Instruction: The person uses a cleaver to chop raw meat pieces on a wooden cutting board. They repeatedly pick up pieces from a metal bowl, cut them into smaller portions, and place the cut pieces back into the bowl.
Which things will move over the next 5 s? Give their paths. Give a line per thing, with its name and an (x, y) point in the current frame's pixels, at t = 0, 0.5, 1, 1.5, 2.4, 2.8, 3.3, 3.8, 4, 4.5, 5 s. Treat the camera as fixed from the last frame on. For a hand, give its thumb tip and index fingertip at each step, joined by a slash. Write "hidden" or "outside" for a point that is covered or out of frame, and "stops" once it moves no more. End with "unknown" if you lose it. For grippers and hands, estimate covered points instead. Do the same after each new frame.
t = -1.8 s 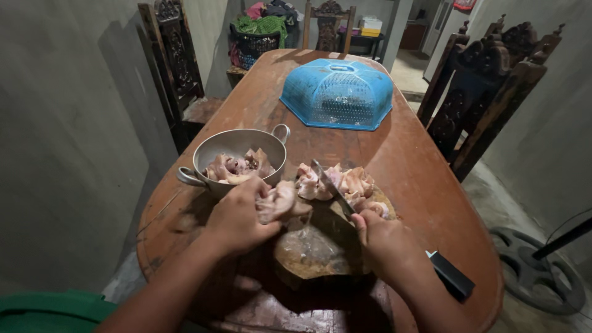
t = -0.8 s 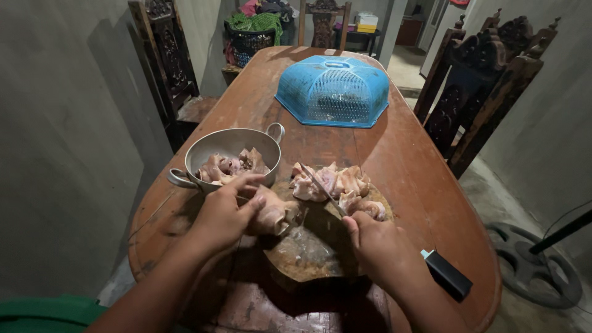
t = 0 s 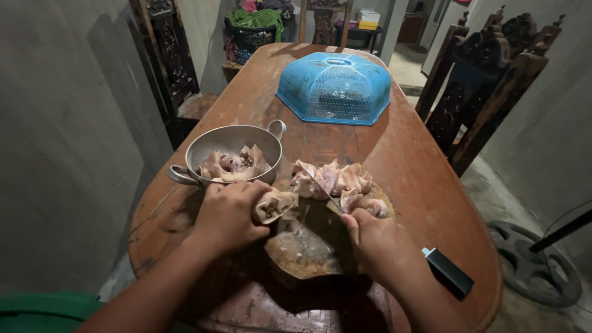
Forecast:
steel cleaver: (327, 193) (326, 193) (328, 195) (325, 197) (335, 191) (306, 205) (311, 208) (337, 199) (319, 208) (327, 235) (302, 196)
large raw meat piece: (275, 205) (288, 206) (290, 208) (291, 218) (294, 223) (276, 223) (283, 221) (294, 219) (291, 223) (290, 229) (287, 227)
left hand: (267, 228)/(268, 189) (283, 219)/(281, 185) (277, 227)/(285, 186) (284, 221)/(283, 190) (287, 239)/(282, 207) (284, 233)/(273, 209) (286, 238)/(286, 198) (285, 243)/(284, 205) (291, 243)/(283, 204) (289, 247)/(288, 204) (288, 243)/(289, 207)
right hand: (346, 216)/(350, 223) (347, 216)/(351, 223) (346, 216)/(354, 225) (343, 217)/(354, 228) (344, 226)/(335, 227) (320, 237)/(322, 222) (327, 244)/(334, 237) (349, 235)/(356, 213) (337, 241)/(344, 228) (350, 268)/(358, 259) (316, 220)/(326, 220)

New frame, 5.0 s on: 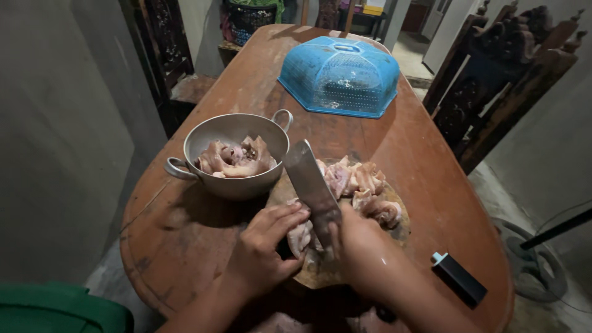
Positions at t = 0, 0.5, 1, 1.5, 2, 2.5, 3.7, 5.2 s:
steel cleaver: (315, 198) (327, 228) (314, 197) (320, 220) (328, 233) (304, 206) (332, 236) (310, 213)
large raw meat piece: (301, 233) (296, 237) (302, 232) (295, 233) (291, 235) (288, 236) (291, 232) (295, 237)
left hand: (301, 251)/(304, 212) (301, 251)/(296, 210) (301, 248)/(297, 209) (302, 231)/(295, 205) (286, 224)/(283, 208) (288, 226)/(282, 210) (286, 226)/(278, 205) (291, 226)/(291, 201)
right hand: (331, 225)/(341, 225) (358, 261)/(363, 259) (328, 232)/(339, 226) (342, 249)/(349, 243) (350, 262)/(363, 263) (323, 235)/(324, 228) (355, 266)/(368, 270) (337, 242)/(337, 241)

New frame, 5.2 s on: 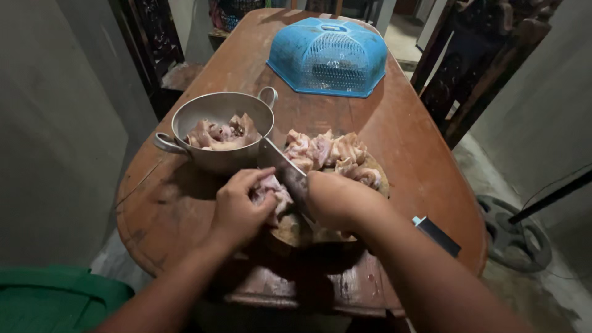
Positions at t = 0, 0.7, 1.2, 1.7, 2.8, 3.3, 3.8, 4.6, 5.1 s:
steel cleaver: (291, 179) (338, 203) (354, 187) (340, 189) (338, 189) (338, 191) (335, 188) (349, 188) (324, 199)
large raw meat piece: (272, 194) (247, 161) (232, 116) (204, 131) stops
small raw meat piece: hidden (290, 178) (290, 178) (296, 173) (282, 180) (291, 188) (278, 176) (289, 193) (289, 198)
left hand: (272, 191)/(271, 167) (235, 153)/(232, 133) (222, 102)/(208, 90) (294, 187)/(307, 152) (286, 196)/(275, 169) (296, 216)/(289, 180) (279, 184)/(265, 160) (290, 215)/(281, 185) (290, 217)/(281, 188)
right hand: (316, 204)/(317, 205) (360, 226)/(365, 231) (373, 209)/(378, 212) (360, 214)/(372, 215) (360, 213)/(371, 215) (359, 217)/(370, 219) (358, 214)/(369, 217) (363, 211)/(369, 212) (342, 224)/(350, 232)

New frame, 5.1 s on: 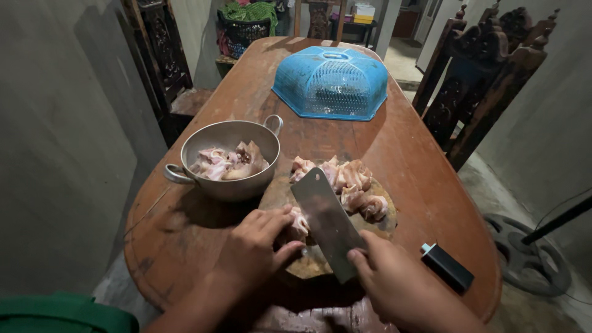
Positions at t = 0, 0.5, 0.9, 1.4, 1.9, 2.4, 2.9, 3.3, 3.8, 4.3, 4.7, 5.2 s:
steel cleaver: (330, 227) (331, 227) (332, 230) (290, 185) (324, 223) (299, 194) (304, 201) (306, 196) (321, 213) (293, 194) (343, 222) (365, 207)
small raw meat piece: (296, 226) (299, 222) (302, 221) (296, 217) (300, 221) (300, 224) (298, 224) (297, 215) (297, 213) (291, 215) (295, 211) (315, 207)
left hand: (298, 245)/(289, 216) (300, 240)/(296, 213) (302, 238)/(298, 211) (298, 241)/(293, 212) (298, 238)/(291, 210) (300, 234)/(295, 208) (298, 236)/(292, 205) (299, 231)/(290, 197) (301, 227)/(286, 197) (297, 226)/(283, 192) (291, 225)/(288, 193) (312, 211)/(315, 201)
right hand: (350, 253)/(357, 260) (358, 260)/(361, 251) (356, 263)/(362, 252) (319, 232)/(321, 212) (361, 260)/(360, 253) (324, 234)/(327, 218) (329, 242)/(331, 227) (316, 225)/(325, 227) (344, 234)/(355, 242) (329, 236)/(328, 221) (363, 242)/(369, 244) (379, 228)/(387, 235)

